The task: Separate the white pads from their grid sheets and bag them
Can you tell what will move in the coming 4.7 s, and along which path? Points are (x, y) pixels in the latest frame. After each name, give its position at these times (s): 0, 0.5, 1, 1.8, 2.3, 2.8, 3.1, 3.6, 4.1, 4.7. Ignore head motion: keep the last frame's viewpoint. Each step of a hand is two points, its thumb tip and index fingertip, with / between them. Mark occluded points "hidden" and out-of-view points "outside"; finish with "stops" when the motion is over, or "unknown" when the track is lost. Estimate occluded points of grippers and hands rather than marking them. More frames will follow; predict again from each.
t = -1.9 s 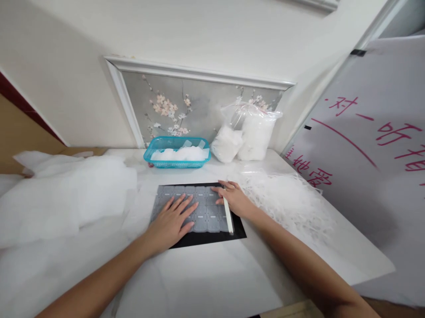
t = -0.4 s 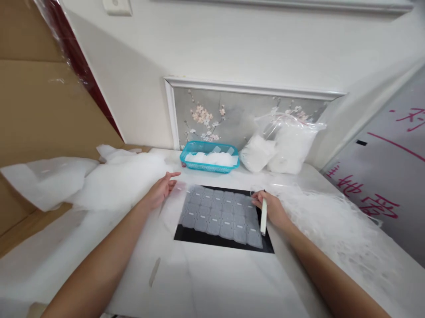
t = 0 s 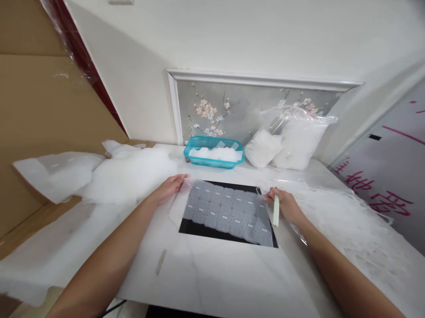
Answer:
white craft knife: (276, 210) (269, 210) (290, 216) (280, 249) (283, 207) (264, 215) (264, 216) (298, 190) (268, 222) (266, 216)
translucent white pad grid sheet: (227, 212) (222, 207) (223, 205) (220, 203) stops
small stack of white pads: hidden hidden hidden (256, 214) (258, 191) (244, 201) (244, 202) (258, 191) (240, 202) (240, 203)
left hand: (186, 178)/(189, 175) (197, 177)/(202, 167) (247, 265)/(255, 230) (244, 249)/(251, 228) (245, 254)/(251, 230) (240, 246)/(242, 227) (240, 245)/(242, 227) (238, 247)/(247, 230) (239, 249)/(240, 223) (238, 248)/(240, 224)
right hand: (265, 197)/(276, 200) (262, 198)/(270, 199) (268, 209)/(267, 211) (258, 227)/(258, 230) (266, 195)/(264, 197) (249, 216)/(256, 220) (250, 216)/(257, 220) (273, 186)/(277, 194) (247, 214)/(242, 215) (246, 217)/(255, 224)

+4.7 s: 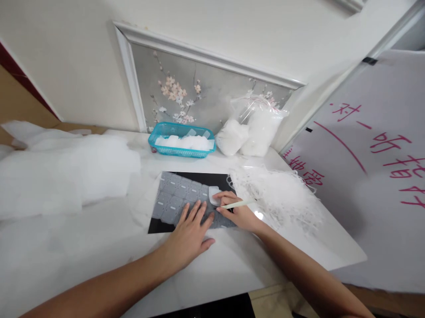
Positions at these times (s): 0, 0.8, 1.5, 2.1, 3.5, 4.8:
white craft knife: (237, 204) (230, 203) (223, 201) (225, 208) (219, 228) (253, 139)
translucent white pad grid sheet: (191, 201) (191, 201) (190, 203) (190, 203) (189, 203) (190, 210)
small stack of white pads: (214, 194) (209, 193) (204, 192) (203, 192) (204, 190) (228, 145)
left hand: (213, 238)/(214, 215) (210, 238)/(215, 217) (200, 235)/(201, 209) (200, 236)/(201, 213) (198, 236)/(202, 212) (200, 241)/(204, 215)

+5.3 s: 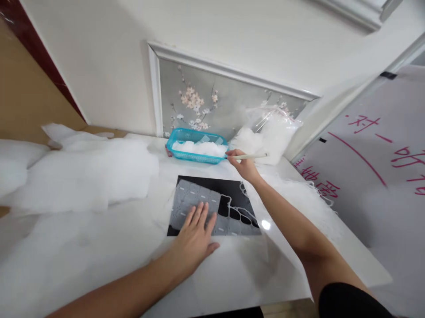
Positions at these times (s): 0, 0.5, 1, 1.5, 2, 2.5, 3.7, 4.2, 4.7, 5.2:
white craft knife: (248, 156) (237, 208) (229, 240) (232, 208) (227, 208) (217, 238) (211, 213) (242, 162) (215, 204) (212, 202)
translucent white pad grid sheet: (207, 212) (206, 211) (206, 211) (207, 215) (205, 221) (202, 220) (202, 224) (207, 223) (204, 226) (205, 227)
small stack of white pads: hidden hidden hidden (209, 191) (205, 200) (204, 198) (193, 197) (216, 169) (186, 199) (189, 195)
left hand: (216, 245)/(216, 217) (212, 244)/(211, 215) (212, 245)/(212, 217) (207, 244)/(203, 213) (202, 245)/(202, 217) (201, 244)/(203, 217) (198, 245)/(192, 217) (201, 245)/(197, 220) (201, 245)/(193, 219) (201, 246)/(192, 221)
right hand: (227, 162)/(230, 166) (219, 212)/(224, 216) (215, 217)/(214, 218) (215, 197)/(211, 197) (208, 212)/(213, 216) (205, 215)/(204, 216) (194, 212)/(196, 216) (219, 163)/(227, 169) (193, 201)/(194, 204) (192, 208)/(195, 212)

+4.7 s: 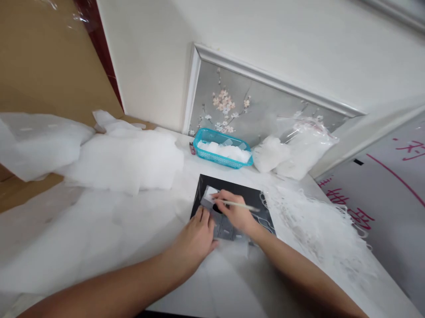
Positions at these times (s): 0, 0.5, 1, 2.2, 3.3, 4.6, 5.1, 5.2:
white craft knife: (239, 205) (236, 202) (231, 202) (272, 159) (306, 207) (304, 186) (288, 239) (289, 241)
translucent white pad grid sheet: (222, 224) (223, 225) (222, 226) (231, 222) (256, 207) (260, 208) (234, 202) (233, 203)
small stack of white pads: (211, 194) (212, 191) (211, 192) (243, 148) hidden hidden hidden hidden
left hand: (217, 242)/(212, 215) (217, 243)/(210, 217) (216, 244)/(210, 218) (208, 204)/(203, 204) (240, 166)/(246, 153) (237, 161)/(247, 148) (249, 267)/(253, 252) (249, 269)/(253, 252)
right hand: (218, 197)/(217, 201) (214, 204)/(217, 208) (213, 205)/(218, 210) (251, 160)/(252, 164) (278, 206)/(279, 210) (270, 181)/(273, 185) (265, 234)/(271, 240) (266, 235)/(272, 241)

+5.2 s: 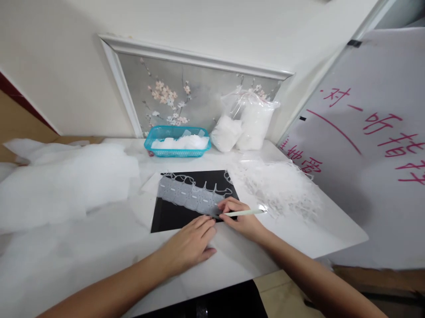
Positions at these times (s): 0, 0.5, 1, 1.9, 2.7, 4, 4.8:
white craft knife: (242, 213) (242, 215) (265, 174) (222, 216) (217, 214) (236, 151) (203, 142)
translucent white pad grid sheet: (192, 196) (192, 195) (190, 193) (186, 194) (180, 193) (179, 195) (186, 202)
small stack of white pads: hidden hidden (232, 176) (204, 198) (192, 195) (208, 160) (185, 142)
left hand: (214, 251)/(216, 234) (212, 248)/(214, 234) (213, 248)/(216, 232) (199, 233)/(202, 218) (190, 229)/(194, 213) (188, 234)/(195, 215) (222, 242)/(227, 224)
right hand: (223, 215)/(228, 218) (222, 217)/(226, 219) (243, 174)/(244, 178) (207, 216)/(210, 220) (198, 206)/(194, 209) (216, 153)/(223, 159) (190, 148)/(193, 150)

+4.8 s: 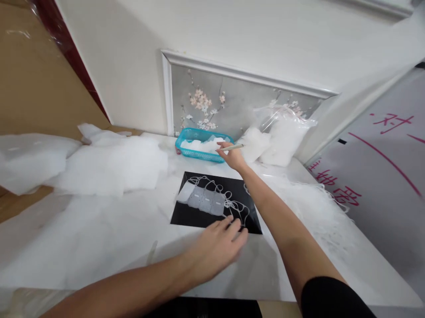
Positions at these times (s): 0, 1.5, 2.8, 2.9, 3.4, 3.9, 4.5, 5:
white craft knife: (231, 148) (235, 218) (225, 203) (224, 203) (216, 237) (256, 178) (211, 200) (215, 197)
translucent white pad grid sheet: (207, 201) (207, 198) (202, 196) (201, 196) (202, 196) (202, 197) (194, 195) (193, 196)
small stack of white pads: hidden hidden (208, 197) (207, 197) (207, 195) (233, 179) (195, 192) (194, 193)
left hand: (237, 248)/(245, 232) (205, 228)/(212, 215) (200, 228)/(204, 214) (199, 228)/(205, 214) (196, 229)/(202, 213) (195, 228)/(203, 215) (185, 224)/(191, 211) (188, 228)/(196, 212)
right hand: (217, 151)/(219, 153) (219, 214)/(220, 218) (209, 208)/(213, 212) (209, 208)/(213, 212) (209, 215)/(206, 217) (243, 175)/(250, 181) (196, 201)/(199, 206) (198, 207)/(204, 210)

